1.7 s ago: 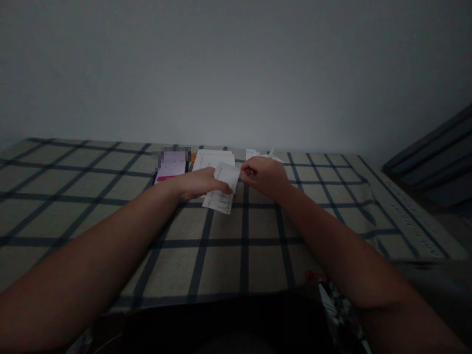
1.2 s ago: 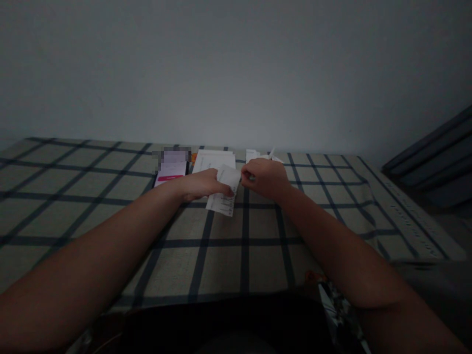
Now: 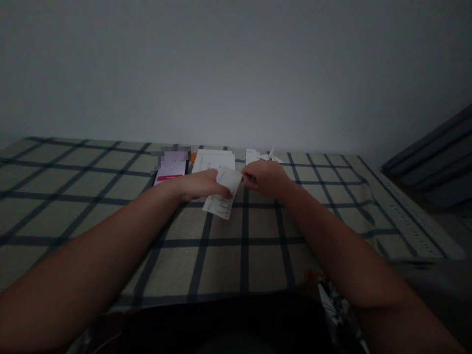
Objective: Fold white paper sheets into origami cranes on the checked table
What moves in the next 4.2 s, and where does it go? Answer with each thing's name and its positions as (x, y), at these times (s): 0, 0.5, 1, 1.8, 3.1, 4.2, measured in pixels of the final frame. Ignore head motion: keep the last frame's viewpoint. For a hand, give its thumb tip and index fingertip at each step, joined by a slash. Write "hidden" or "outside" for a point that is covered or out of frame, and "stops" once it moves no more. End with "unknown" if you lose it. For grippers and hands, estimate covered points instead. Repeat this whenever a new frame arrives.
folded white printed paper: (223, 193) (228, 190) (226, 169) (215, 159) (234, 165) (233, 163)
left hand: (232, 196)/(233, 193) (237, 191)/(238, 184) (239, 169)/(237, 162) (226, 155)/(222, 150) (241, 171)/(241, 168) (236, 168)/(238, 168)
right hand: (246, 177)/(248, 180) (252, 167)/(252, 171) (241, 172)/(243, 177) (242, 171)/(243, 175) (244, 167)/(245, 171) (237, 176)/(237, 166)

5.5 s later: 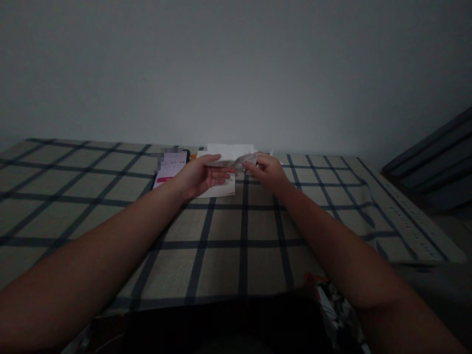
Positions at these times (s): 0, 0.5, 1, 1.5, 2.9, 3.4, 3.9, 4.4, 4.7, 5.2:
folded white printed paper: (232, 156) (235, 157) (234, 156) (234, 153) (237, 163) (238, 171) (241, 169) (239, 177) (242, 182) (247, 190)
left hand: (222, 156)/(230, 160) (234, 165)/(231, 167) (233, 165)/(230, 166) (232, 164)/(228, 166) (231, 170)/(229, 173) (237, 183)/(238, 177) (236, 175)/(233, 171) (236, 181)/(236, 179) (235, 179)/(238, 175) (233, 177)/(235, 180)
right hand: (245, 165)/(243, 168) (245, 160)/(247, 165) (245, 160)/(256, 137) (245, 158)/(248, 165) (240, 171)/(246, 174) (238, 174)/(248, 180) (252, 157)/(251, 159) (241, 171)/(241, 169) (241, 171)/(244, 171) (238, 174)/(246, 177)

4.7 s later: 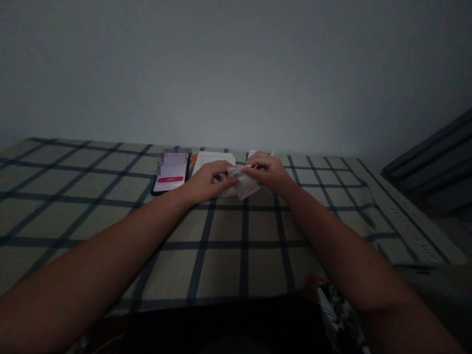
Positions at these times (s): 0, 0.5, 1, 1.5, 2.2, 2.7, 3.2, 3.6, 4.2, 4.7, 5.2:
folded white printed paper: (243, 183) (248, 191) (248, 191) (247, 198) (244, 202) (246, 199) (246, 197) (246, 198) (245, 196) (247, 185) (247, 180)
left hand: (237, 180)/(239, 176) (234, 177)/(236, 180) (236, 181)/(235, 186) (239, 190)/(229, 196) (236, 195)/(227, 201) (238, 191)/(231, 197) (236, 187)/(234, 190) (236, 186)/(232, 190) (235, 183)/(233, 186) (238, 177)/(238, 176) (236, 169)/(238, 171)
right hand: (242, 172)/(245, 172) (239, 175)/(247, 177) (240, 178)/(243, 181) (238, 183)/(241, 187) (238, 180)/(247, 188) (239, 186)/(244, 189) (240, 185)/(246, 188) (240, 194)/(241, 195) (237, 192)/(241, 195) (243, 182)/(245, 183) (241, 176)/(240, 176)

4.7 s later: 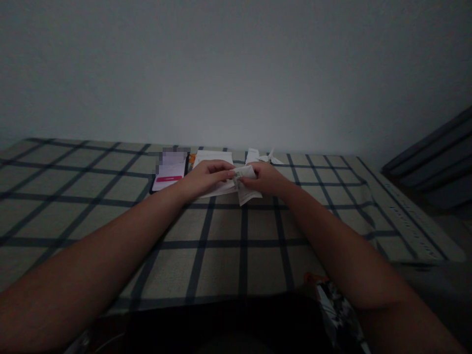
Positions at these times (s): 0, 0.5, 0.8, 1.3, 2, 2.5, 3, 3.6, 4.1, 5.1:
folded white printed paper: (246, 184) (245, 179) (244, 169) (246, 169) (247, 169) (247, 167) (246, 177) (246, 179) (236, 175) (233, 177)
right hand: (242, 181)/(244, 182) (240, 175)/(239, 175) (239, 169)/(238, 170) (238, 172)/(237, 170) (242, 165)/(239, 167) (240, 168)/(239, 168) (237, 176)/(237, 177) (238, 182)/(238, 181) (240, 169)/(243, 176) (242, 167)/(240, 166)

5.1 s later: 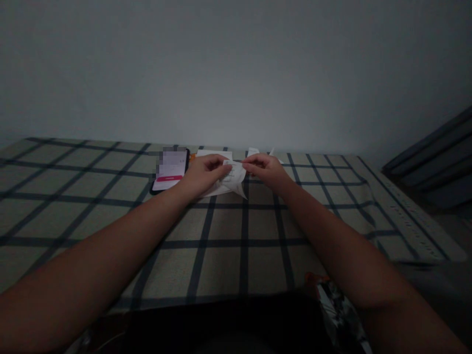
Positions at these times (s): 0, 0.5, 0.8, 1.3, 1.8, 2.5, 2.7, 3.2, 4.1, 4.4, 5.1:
folded white printed paper: (234, 177) (232, 177) (236, 178) (240, 174) (238, 166) (241, 169) (240, 169) (245, 163) (236, 162) (243, 167) (243, 168)
left hand: (235, 168)/(233, 168) (234, 167)/(233, 169) (236, 169)/(235, 174) (238, 171)/(239, 173) (233, 165)/(231, 173) (238, 175)/(231, 182) (238, 172)/(230, 180) (240, 176)/(236, 183) (234, 164)/(230, 165) (238, 169)/(234, 171) (238, 169)/(235, 174)
right hand: (242, 166)/(241, 165) (242, 171)/(238, 165) (239, 173)/(242, 173) (245, 168)/(246, 168) (247, 155)/(243, 158) (241, 165)/(247, 171) (242, 164)/(252, 173) (246, 158)/(249, 164) (243, 164)/(246, 165) (240, 169)/(241, 170) (239, 169)/(243, 173)

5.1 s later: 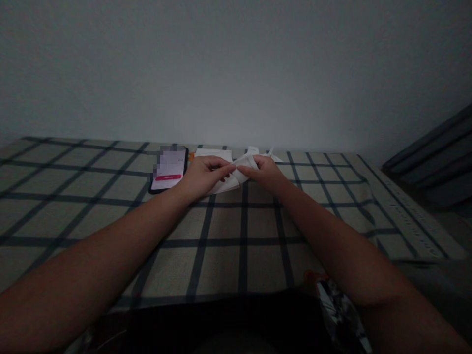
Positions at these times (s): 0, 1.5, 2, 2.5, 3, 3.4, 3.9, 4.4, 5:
folded white printed paper: (243, 167) (239, 173) (238, 157) (242, 160) (238, 159) (239, 160) (235, 166) (232, 165) (233, 172)
left hand: (237, 168)/(234, 173) (236, 170)/(235, 173) (233, 162)/(233, 163) (230, 159)/(234, 164) (225, 160)/(229, 164) (232, 161)/(230, 165) (237, 170)/(234, 171) (234, 168)/(236, 166) (239, 174)/(237, 176)
right hand: (238, 168)/(242, 172) (243, 169)/(245, 164) (243, 168)/(236, 159) (249, 166)/(232, 161) (249, 166)/(232, 162) (252, 160)/(239, 155) (242, 164)/(242, 167) (245, 163)/(242, 163) (239, 170)/(239, 173)

